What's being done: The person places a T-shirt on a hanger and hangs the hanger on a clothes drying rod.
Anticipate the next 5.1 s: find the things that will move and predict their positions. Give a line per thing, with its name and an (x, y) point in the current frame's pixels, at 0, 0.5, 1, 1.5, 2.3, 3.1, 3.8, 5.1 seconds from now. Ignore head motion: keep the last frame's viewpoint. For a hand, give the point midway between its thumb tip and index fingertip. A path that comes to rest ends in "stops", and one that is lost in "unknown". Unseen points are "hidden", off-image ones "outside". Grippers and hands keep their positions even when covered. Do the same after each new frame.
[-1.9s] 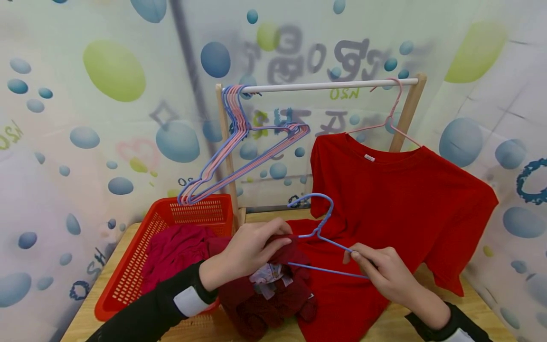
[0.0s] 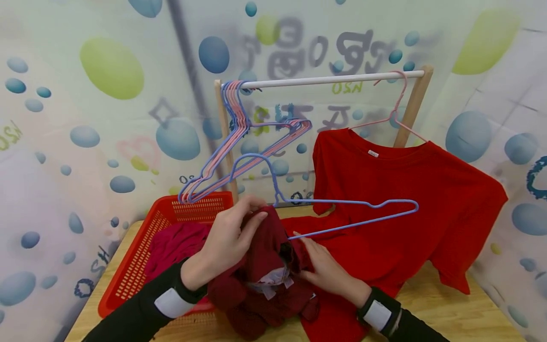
blue wire hanger: (279, 206) (268, 195) (255, 197) (243, 198) (238, 211) (240, 223) (255, 228) (268, 227)
maroon T-shirt with fan print: (265, 276) (267, 272) (276, 269) (286, 268) (291, 270) (290, 271) (288, 275) (289, 279)
left hand: (274, 212) (264, 207) (253, 206) (242, 211) (234, 224) (235, 237) (251, 237) (262, 236)
right hand: (302, 251) (322, 238) (342, 229) (361, 224) (383, 217) (381, 217) (368, 227) (351, 235)

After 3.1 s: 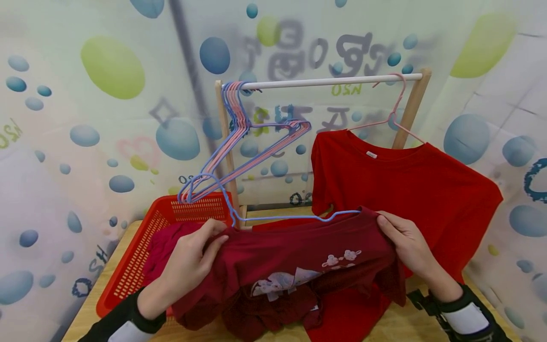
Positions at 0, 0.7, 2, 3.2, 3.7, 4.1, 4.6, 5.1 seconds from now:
blue wire hanger: (239, 222) (254, 227) (267, 227) (280, 226) (287, 225) (292, 226) (297, 226) (311, 220)
left hand: (234, 236) (250, 237) (261, 236) (275, 234) (280, 232) (285, 233) (290, 234) (296, 228)
right hand: (380, 217) (367, 227) (349, 236) (336, 235) (329, 232) (325, 233) (324, 233) (334, 228)

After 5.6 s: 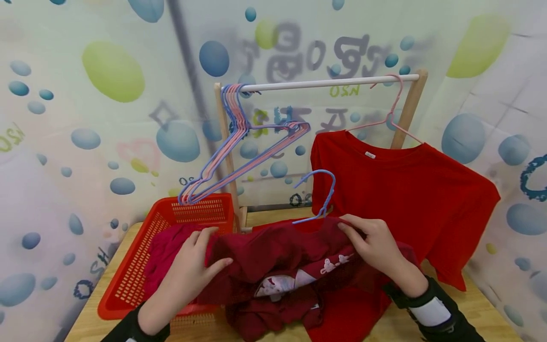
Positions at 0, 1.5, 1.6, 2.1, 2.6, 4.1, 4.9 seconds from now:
blue wire hanger: (322, 217) (328, 215) (322, 215) (305, 222) (290, 217) (275, 208) (290, 209)
left hand: (232, 244) (260, 228) (265, 233) (260, 239) (249, 236) (238, 233) (250, 232)
right hand: (344, 226) (348, 224) (343, 225) (331, 231) (341, 231) (403, 236) (365, 228)

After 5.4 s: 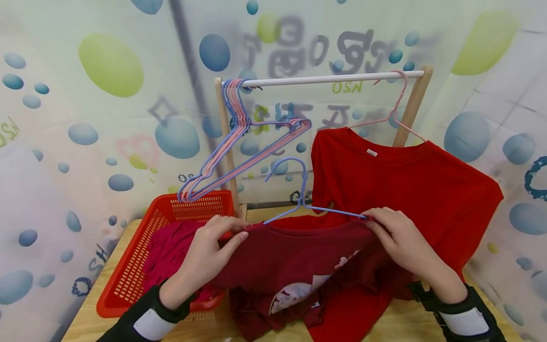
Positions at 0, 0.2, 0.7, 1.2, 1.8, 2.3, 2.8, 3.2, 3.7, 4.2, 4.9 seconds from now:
blue wire hanger: (302, 207) (313, 204) (342, 191) (353, 182) (352, 180) (360, 165) (380, 146) (385, 131) (382, 117) (375, 113) (367, 123)
maroon T-shirt with fan print: (301, 274) (307, 273) (315, 266) (325, 261) (327, 256) (335, 244) (348, 227) (352, 217) (349, 210) (346, 210) (350, 215)
left hand: (255, 232) (251, 237) (230, 234) (242, 242) (246, 234) (253, 244) (260, 249) (259, 246) (255, 244) (251, 244) (244, 241)
right hand: (370, 222) (381, 220) (406, 216) (416, 211) (420, 217) (424, 213) (435, 202) (436, 186) (432, 167) (425, 161) (420, 163)

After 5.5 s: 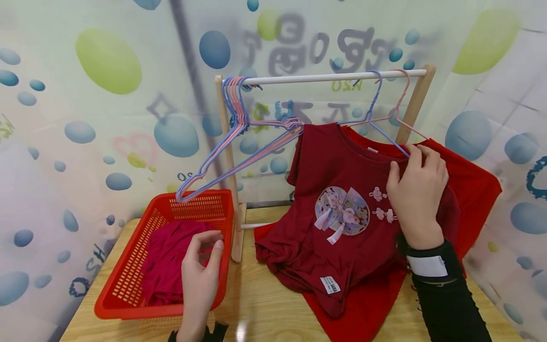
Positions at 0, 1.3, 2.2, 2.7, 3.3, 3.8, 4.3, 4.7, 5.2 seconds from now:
blue wire hanger: (248, 143) (244, 143) (250, 144) (256, 144) (261, 141) (280, 164) (301, 195) (322, 215) (342, 221)
left hand: (227, 236) (210, 233) (211, 234) (210, 234) (210, 234) (212, 234) stops
right hand: (405, 154) (223, 161) (225, 154) (232, 151) (242, 145) (270, 175) (298, 212) (325, 234) (350, 243)

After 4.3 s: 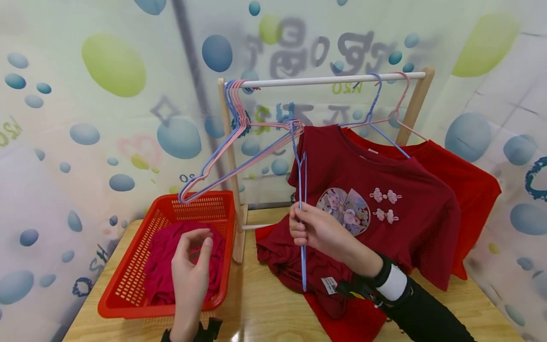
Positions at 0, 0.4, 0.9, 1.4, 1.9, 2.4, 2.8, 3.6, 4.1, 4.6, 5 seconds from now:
blue wire hanger: (303, 195) (323, 214) (342, 220) (344, 221) (343, 222) (345, 220) (345, 221) (348, 225) stops
left hand: (215, 233) (220, 234) (217, 234) (204, 232) (171, 235) (108, 222) (173, 211) (190, 258) (185, 252) (190, 238) (192, 237)
right hand: (300, 212) (326, 234) (351, 243) (360, 242) (366, 244) (373, 246) (378, 248) (383, 252) stops

